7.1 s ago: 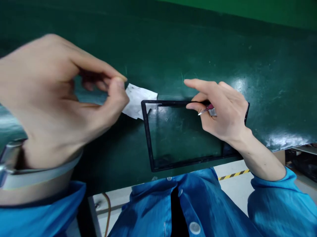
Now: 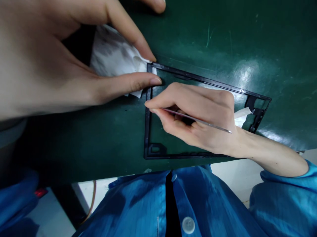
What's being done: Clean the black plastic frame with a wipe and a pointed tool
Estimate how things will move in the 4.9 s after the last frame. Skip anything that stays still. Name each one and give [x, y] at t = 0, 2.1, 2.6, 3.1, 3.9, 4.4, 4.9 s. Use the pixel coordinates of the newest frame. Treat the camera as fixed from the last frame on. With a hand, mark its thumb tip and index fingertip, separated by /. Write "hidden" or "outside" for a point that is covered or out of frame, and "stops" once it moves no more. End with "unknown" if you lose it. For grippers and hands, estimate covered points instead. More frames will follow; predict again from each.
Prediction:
black plastic frame: hidden hidden [205, 127] [183, 94] hidden hidden hidden
pink-patterned metal tweezers: [191, 118] [197, 113] [177, 78] hidden hidden hidden hidden
right hand: [159, 104]/[149, 111] [150, 103]/[151, 110] [176, 65]/[162, 52] unknown

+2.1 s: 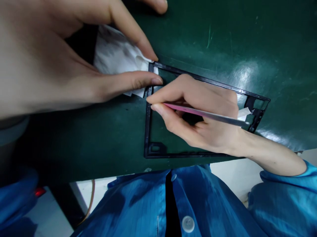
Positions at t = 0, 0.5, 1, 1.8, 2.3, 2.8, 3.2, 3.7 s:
black plastic frame: hidden [205, 127] [185, 94] hidden hidden hidden hidden hidden
pink-patterned metal tweezers: [198, 113] [179, 78] hidden hidden hidden hidden hidden hidden
right hand: [152, 102]/[153, 110] [178, 66]/[164, 52] unknown

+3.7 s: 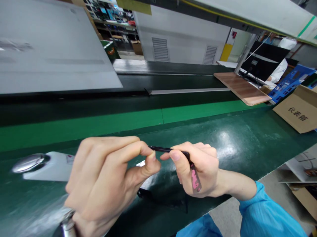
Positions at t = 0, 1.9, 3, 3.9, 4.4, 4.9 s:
black plastic frame: [151, 174] [155, 166] [149, 178] [153, 168] [146, 175] [151, 173]
pink-patterned metal tweezers: [195, 176] [189, 181] [206, 167] [201, 190] [205, 175] [202, 186]
left hand: [159, 147]/[142, 159] [153, 143]/[147, 152] [156, 163]/[148, 153] [134, 167]/[145, 151] [134, 181]/[144, 160] [139, 179]/[146, 158]
right hand: [171, 154]/[163, 158] [168, 155]/[166, 161] [177, 148]/[165, 158] [172, 164]/[163, 165] [172, 155]/[161, 162] [169, 160]/[163, 162]

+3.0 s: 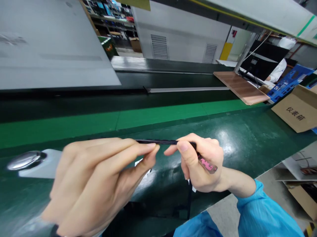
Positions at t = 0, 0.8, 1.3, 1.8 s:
black plastic frame: [149, 174] [152, 165] [145, 172] [150, 170]
pink-patterned metal tweezers: [205, 164] [200, 186] [204, 172] [202, 182]
left hand: [156, 161]/[148, 151] [133, 165]/[144, 148] [134, 178]/[143, 157] [138, 176]/[145, 155]
right hand: [177, 145]/[164, 155] [171, 161]/[162, 162] [171, 152]/[160, 159] [169, 157]/[162, 159]

